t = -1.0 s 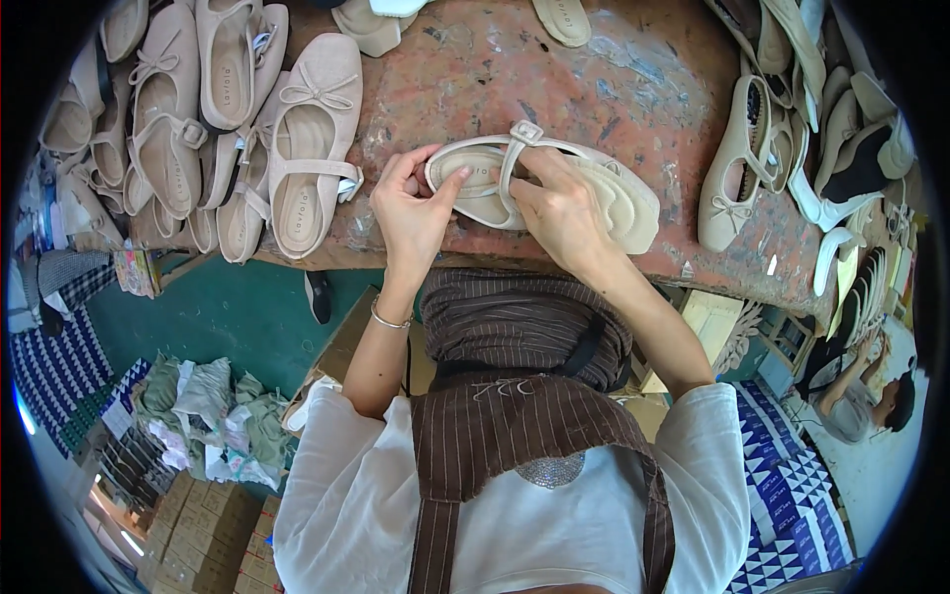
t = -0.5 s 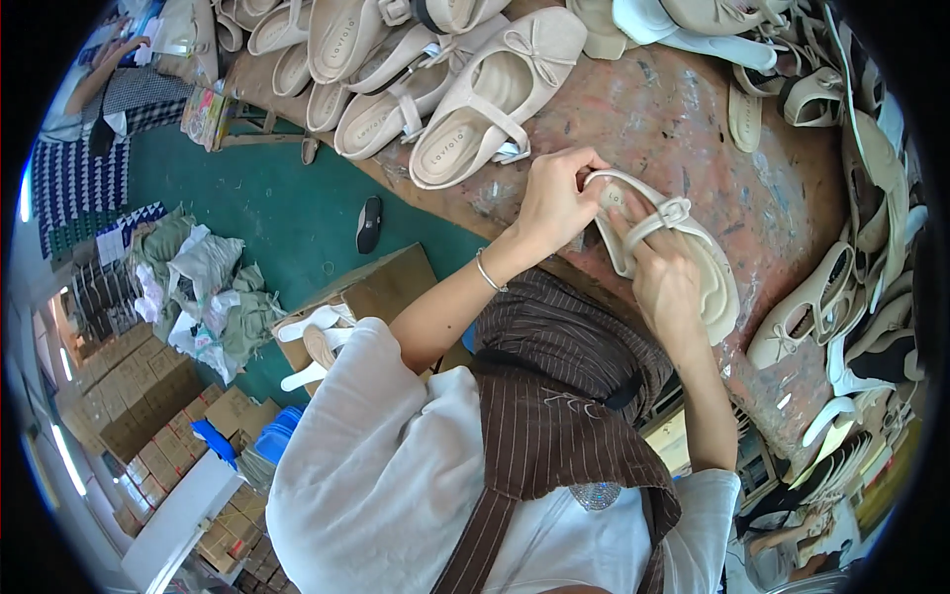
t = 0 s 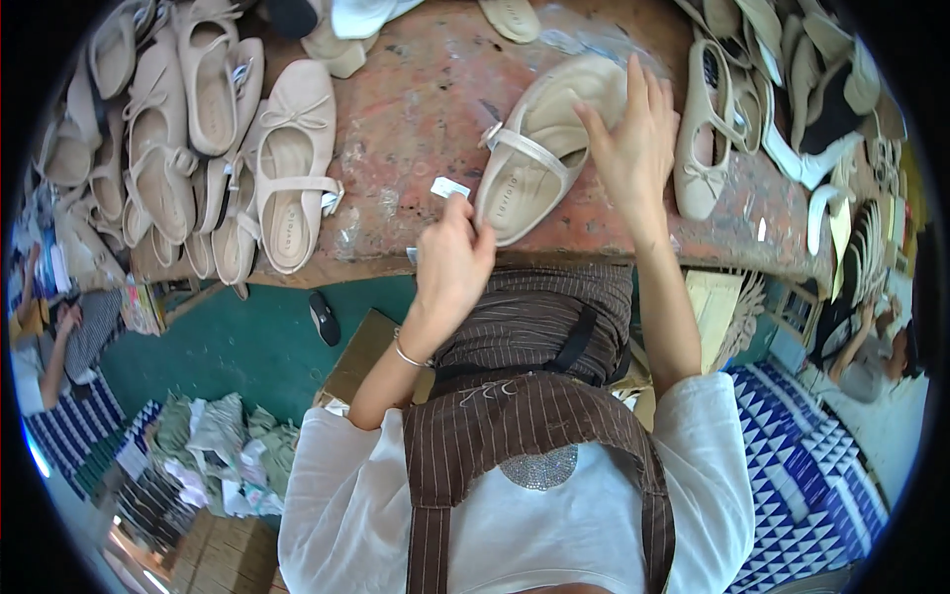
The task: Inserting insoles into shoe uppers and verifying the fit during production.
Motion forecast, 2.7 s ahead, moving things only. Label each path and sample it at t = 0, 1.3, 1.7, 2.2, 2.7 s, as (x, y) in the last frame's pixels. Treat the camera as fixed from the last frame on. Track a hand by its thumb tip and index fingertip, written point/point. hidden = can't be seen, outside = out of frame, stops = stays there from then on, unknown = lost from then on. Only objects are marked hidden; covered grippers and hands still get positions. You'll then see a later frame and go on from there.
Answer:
beige ballet flat with bow and strap: (540, 151) (549, 119) (550, 121) hidden hidden
left hand: (482, 221)/(466, 220) (553, 243)/(551, 204) (547, 237)/(553, 196) unknown
right hand: (588, 106)/(617, 64) (554, 133)/(558, 109) (557, 129)/(554, 127) (610, 73)/(593, 54) outside

